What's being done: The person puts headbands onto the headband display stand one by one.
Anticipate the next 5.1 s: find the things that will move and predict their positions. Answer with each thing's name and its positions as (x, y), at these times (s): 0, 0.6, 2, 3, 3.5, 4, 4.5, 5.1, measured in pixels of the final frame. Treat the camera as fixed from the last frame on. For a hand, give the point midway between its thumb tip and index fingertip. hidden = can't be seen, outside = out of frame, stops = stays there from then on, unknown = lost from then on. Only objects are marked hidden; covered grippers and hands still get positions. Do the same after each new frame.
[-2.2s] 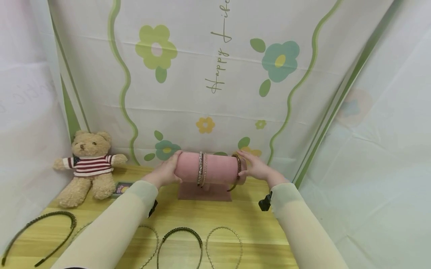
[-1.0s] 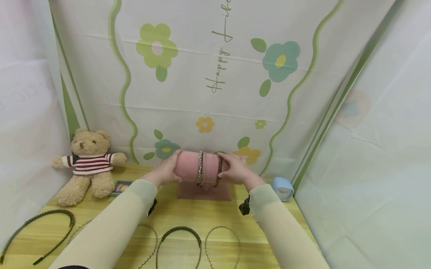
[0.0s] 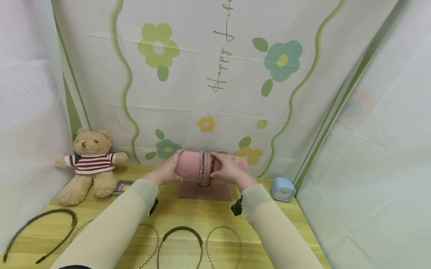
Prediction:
thin twisted metal headband: (224, 247) (224, 247) (225, 247) (231, 236) (241, 226) (258, 205) (261, 186) (253, 171)
right hand: (210, 164) (217, 163) (223, 230) (233, 216) (245, 210) (258, 192) (263, 173) (257, 156)

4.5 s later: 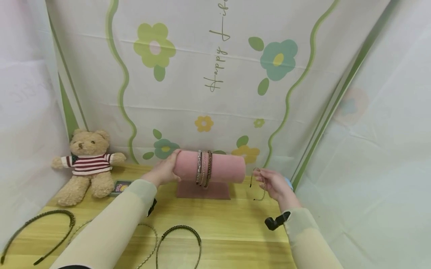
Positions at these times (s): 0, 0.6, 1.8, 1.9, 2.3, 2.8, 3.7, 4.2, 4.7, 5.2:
thin twisted metal headband: (259, 185) (250, 170) (242, 168) (242, 169) (241, 169) (240, 169) (235, 168) (228, 169) (219, 168) (214, 168)
right hand: (260, 171) (254, 155) (242, 153) (241, 153) (241, 154) (242, 157) (236, 164) (227, 162) (218, 161) (214, 160)

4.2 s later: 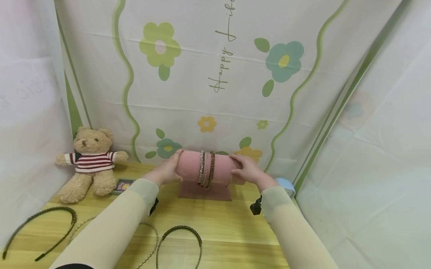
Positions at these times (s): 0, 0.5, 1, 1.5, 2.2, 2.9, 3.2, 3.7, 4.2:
thin twisted metal headband: (231, 170) (221, 169) (216, 169) stops
dark toothed headband: (179, 247) (179, 247) (179, 247) (179, 247) (179, 247) (179, 247) (180, 246) (189, 245) (205, 234)
right hand: (230, 163) (221, 162) (217, 161) (215, 161) (201, 182) (184, 227) (183, 231) (191, 227) (207, 217)

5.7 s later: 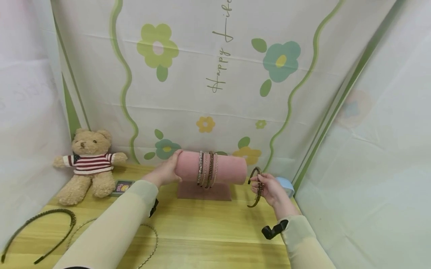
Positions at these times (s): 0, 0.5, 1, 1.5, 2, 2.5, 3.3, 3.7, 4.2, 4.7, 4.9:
dark toothed headband: (257, 187) (250, 174) (245, 170) (240, 170) (240, 170) (238, 170) (235, 170) (227, 170) (221, 170) stops
right hand: (259, 175) (252, 162) (245, 157) (239, 157) (239, 158) (240, 157) (234, 164) (226, 162) (221, 161) (224, 156) (225, 160)

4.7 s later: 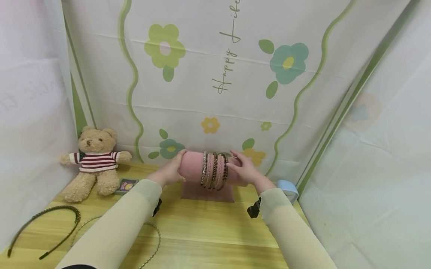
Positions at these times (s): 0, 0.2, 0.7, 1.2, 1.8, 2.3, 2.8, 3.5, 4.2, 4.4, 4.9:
thin wavy metal headband: (143, 246) (143, 246) (143, 246) (143, 246) (143, 246) (143, 242) (153, 229) (154, 207) (169, 173) (174, 166) (181, 164)
left hand: (184, 165) (184, 165) (184, 165) (164, 178) (142, 226) (145, 219) (155, 208) (159, 192) (164, 159) (170, 152) (181, 149)
right hand: (228, 158) (230, 161) (241, 171) stops

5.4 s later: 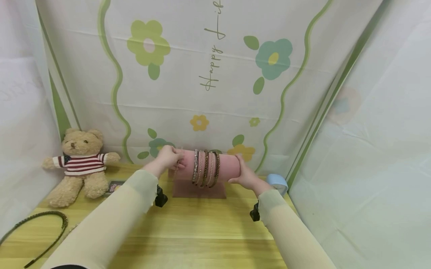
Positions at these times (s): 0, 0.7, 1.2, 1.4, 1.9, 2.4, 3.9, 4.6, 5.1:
thin wavy metal headband: (176, 164) (184, 166) (186, 166) (188, 166) stops
thin gold metal headband: (75, 244) (75, 244) (75, 244) (75, 244) (75, 244) hidden (85, 243) (84, 243) (113, 227)
left hand: (181, 155) (183, 155) (186, 161) (189, 160) (194, 160) (173, 156) (93, 222) (93, 222) (114, 203)

